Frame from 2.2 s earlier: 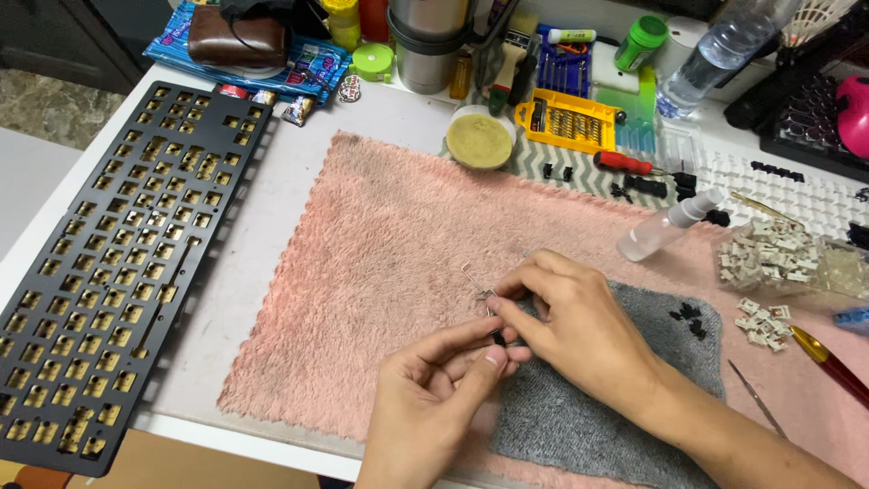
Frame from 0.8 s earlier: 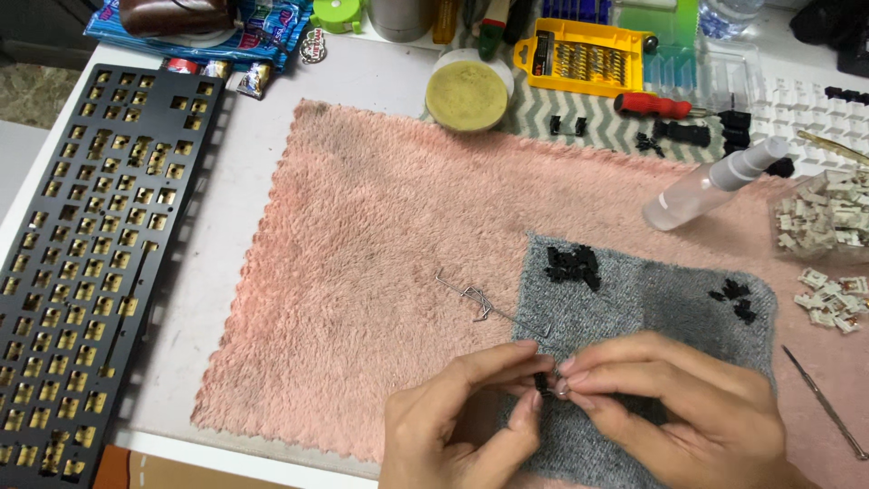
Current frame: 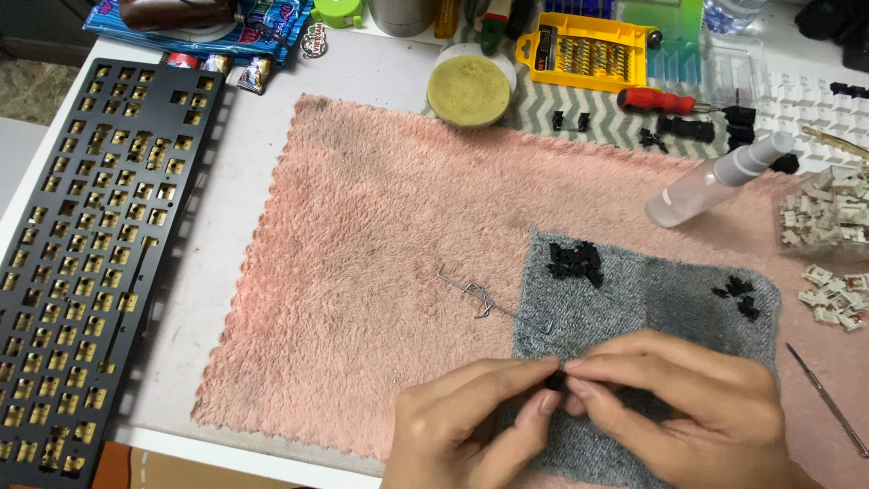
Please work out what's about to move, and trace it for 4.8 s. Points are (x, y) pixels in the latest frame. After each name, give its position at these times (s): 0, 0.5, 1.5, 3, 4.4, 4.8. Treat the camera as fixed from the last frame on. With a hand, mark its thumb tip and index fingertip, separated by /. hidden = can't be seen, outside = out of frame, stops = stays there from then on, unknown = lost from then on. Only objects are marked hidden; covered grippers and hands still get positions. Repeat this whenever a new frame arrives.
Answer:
black stabilizer housing: (555, 379) (558, 383) (547, 391) (551, 363) stops
short stabilizer wire: (563, 365) (562, 374) (560, 391) (569, 368) stops
black stabilizer housing: hidden hidden hidden hidden (532, 370) (556, 371)
black stabilizer stem: hidden hidden hidden hidden (751, 281) (719, 280)
left hand: (552, 400)/(557, 366) (554, 405)/(556, 369) (543, 401)/(552, 380) (481, 357)/(499, 367) (535, 376)/(541, 343) (560, 377)/(561, 352)
right hand: (575, 385)/(567, 372) (572, 394)/(563, 370) (565, 412)/(573, 403) (583, 395)/(567, 369) (732, 300)/(729, 269) (721, 291)/(720, 288)

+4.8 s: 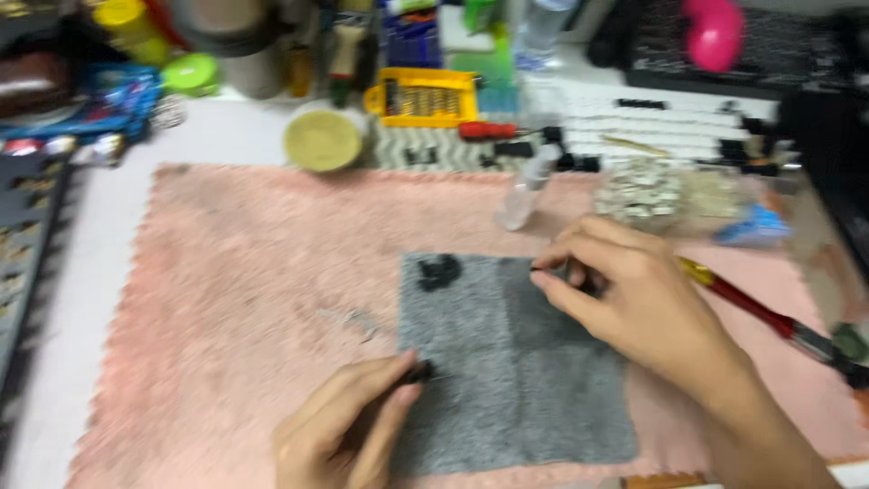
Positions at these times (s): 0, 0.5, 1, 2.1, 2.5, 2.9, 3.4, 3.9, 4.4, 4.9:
black stabilizer housing: (425, 368) (425, 368) (425, 368) (425, 368) (441, 366) (457, 364) (478, 361) (469, 403) (462, 407) (450, 407)
short stabilizer wire: (443, 374) (443, 374) (443, 374) (443, 374) (445, 372) (446, 369) (453, 359) (441, 401) (440, 403) (434, 419)
black stabilizer housing: (411, 376) (415, 392) (417, 395) (397, 385) (390, 387) (384, 387) (396, 395) (411, 409) stops
black stabilizer stem: (538, 269) (445, 384) (439, 391) hidden hidden hidden hidden hidden hidden hidden
left hand: (416, 381)/(413, 359) (425, 409)/(412, 391) (418, 409)/(416, 388) (404, 408)/(384, 356) (399, 400)/(393, 375) (395, 400)/(387, 378) (413, 414)/(396, 385) (426, 435)/(406, 402) (424, 437)/(407, 399) (412, 428)/(405, 388)
right hand: (541, 278)/(540, 275) (457, 393)/(438, 385) (451, 399)/(434, 386) (452, 371)/(442, 336) (438, 403)/(415, 388) (452, 383)/(431, 360) (471, 390)/(448, 362) (467, 434)/(464, 402) (462, 435)/(451, 403) (455, 432)/(437, 429)

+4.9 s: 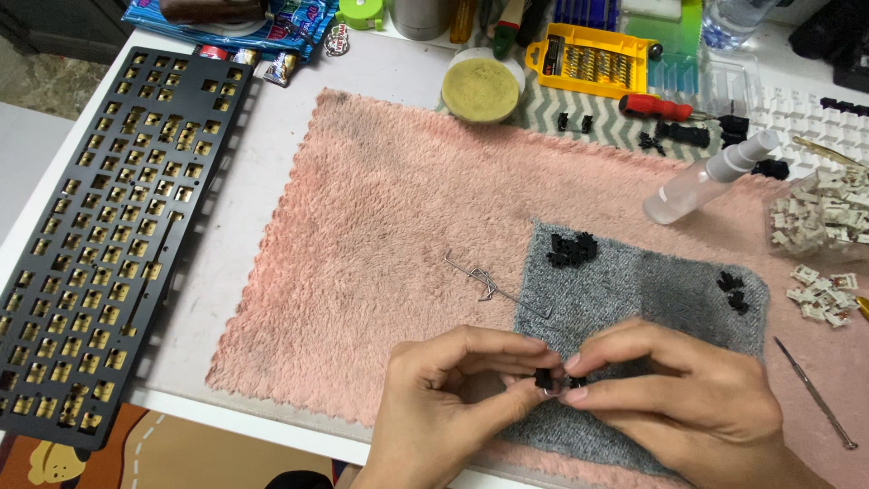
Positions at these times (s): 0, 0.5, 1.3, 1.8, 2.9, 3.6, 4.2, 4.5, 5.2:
black stabilizer housing: (577, 383) (588, 386) (601, 401) (601, 393) (581, 357) (581, 363) (580, 357) (582, 366) (587, 374)
short stabilizer wire: (559, 390) (565, 396) (573, 404) (571, 403) (562, 353) (561, 368) (559, 361) (561, 352) (564, 371)
black stabilizer housing: (543, 379) (545, 387) (555, 391) (556, 393) (546, 360) (544, 358) (544, 355) (544, 360) (545, 367)
left hand: (545, 392)/(542, 351) (550, 405)/(538, 343) (557, 425)/(546, 341) (555, 416)/(551, 339) (554, 382)/(547, 341) (554, 380)/(542, 337) (550, 380)/(543, 339) (553, 381)/(546, 346) (556, 389)/(550, 357)
right hand: (588, 409)/(569, 401) (611, 415)/(574, 394) (639, 459)/(582, 414) (604, 424)/(585, 398) (574, 375)/(576, 345) (573, 387)/(577, 349) (599, 375)/(577, 341) (580, 390)/(570, 353) (581, 388)/(582, 352)

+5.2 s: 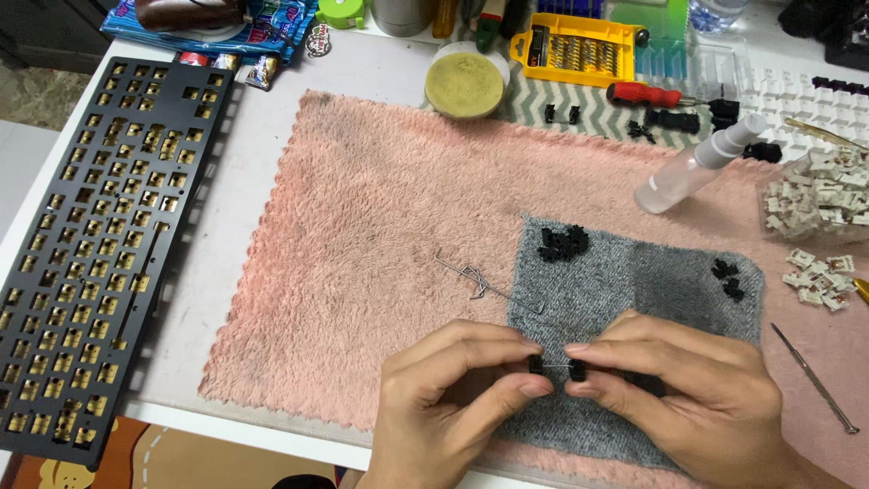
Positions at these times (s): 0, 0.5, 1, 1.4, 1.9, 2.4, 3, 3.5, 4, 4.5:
black stabilizer housing: (577, 369) (580, 372) (570, 378) (565, 331) (578, 82) (572, 103) stops
short stabilizer wire: (555, 367) (558, 364) (549, 367) (543, 320) (553, 198) (560, 98) stops
black stabilizer housing: (535, 364) (538, 368) (530, 360) (531, 337) (550, 91) (548, 102) stops
black stabilizer housing: hidden hidden hidden hidden hidden hidden hidden hidden (560, 260) (561, 354)
black stabilizer stem: hidden hidden hidden hidden hidden hidden hidden (732, 275) (678, 300) (607, 333)
left hand: (544, 387)/(538, 355) (546, 391)/(537, 359) (542, 378)/(533, 350) (549, 356)/(524, 318) (525, 334)/(522, 322) (524, 340)/(523, 334) (502, 349)/(504, 322) (539, 281)/(540, 262) (564, 275)/(554, 263) (574, 377)/(570, 344)
right hand: (571, 384)/(570, 348) (572, 396)/(571, 354) (564, 399)/(561, 364) (568, 344)/(562, 316) (585, 81)/(565, 79) (618, 87)/(564, 76) (734, 280)/(727, 275) (748, 297)/(730, 270) (702, 301)/(680, 302) (608, 352)/(594, 321)

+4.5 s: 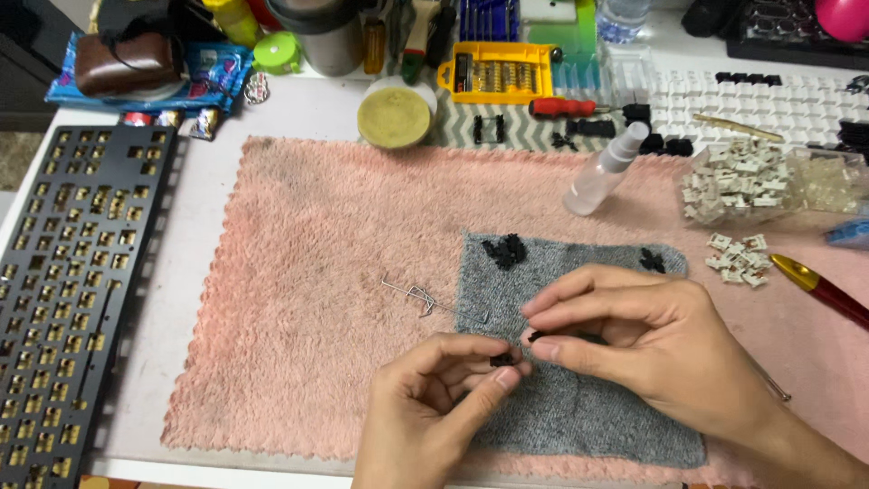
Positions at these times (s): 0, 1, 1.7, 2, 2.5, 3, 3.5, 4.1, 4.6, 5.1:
black stabilizer housing: (501, 360) (499, 358) (507, 370) (508, 373) (510, 371) (482, 356) (503, 384) (488, 380) (499, 380) (501, 382)
black stabilizer stem: (536, 336) (531, 342) (519, 368) (519, 375) hidden hidden hidden hidden hidden hidden
short stabilizer wire: (426, 307) (426, 307) (426, 307) (426, 307) (426, 307) hidden hidden (418, 296) (428, 290) (442, 280)
long stabilizer wire: (434, 302) (434, 302) (434, 302) (434, 302) (434, 302) (434, 302) (434, 302) (428, 294) (442, 290) (456, 288)
left hand: (515, 380)/(509, 350) (495, 380)/(495, 353) (515, 397)/(506, 359) (519, 394)/(510, 357) (516, 390)/(510, 363) (495, 371)/(492, 345) (519, 411)/(509, 382) (505, 399)/(495, 368) (512, 407)/(503, 375) (515, 408)/(505, 379)
right hand: (539, 353)/(523, 325) (544, 353)/(534, 341) (525, 373)/(545, 355) (529, 388)/(545, 362) (532, 390)/(538, 353) (516, 336)/(512, 325) (419, 308)/(386, 286) (422, 307)/(426, 294) (453, 300)/(438, 287) (466, 299)/(450, 281)

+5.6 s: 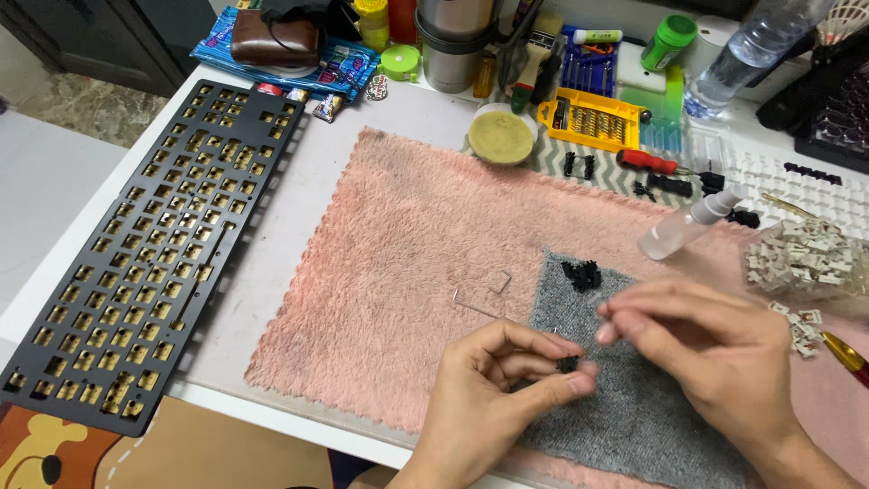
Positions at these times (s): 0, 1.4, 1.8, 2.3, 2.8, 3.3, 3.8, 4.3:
black stabilizer housing: (568, 364) (575, 373) (575, 372) (575, 375) (580, 371) (583, 367) (584, 363) (578, 349)
short stabilizer wire: (595, 345) (583, 359) (581, 361) (584, 362) (592, 356) (596, 357) (596, 356) hidden
left hand: (585, 385)/(563, 360) (580, 394)/(571, 358) (581, 392)/(576, 356) (579, 393)/(574, 358) (583, 389)/(577, 350) (583, 375)/(583, 349) (588, 378)/(588, 344) (579, 364)/(581, 328)
right hand: (615, 320)/(610, 313) (597, 379)/(591, 369) (595, 381)/(587, 369) (596, 379)/(591, 368) (601, 379)/(598, 359) (606, 382)/(601, 359) (609, 379)/(602, 360) (603, 361)/(593, 349)

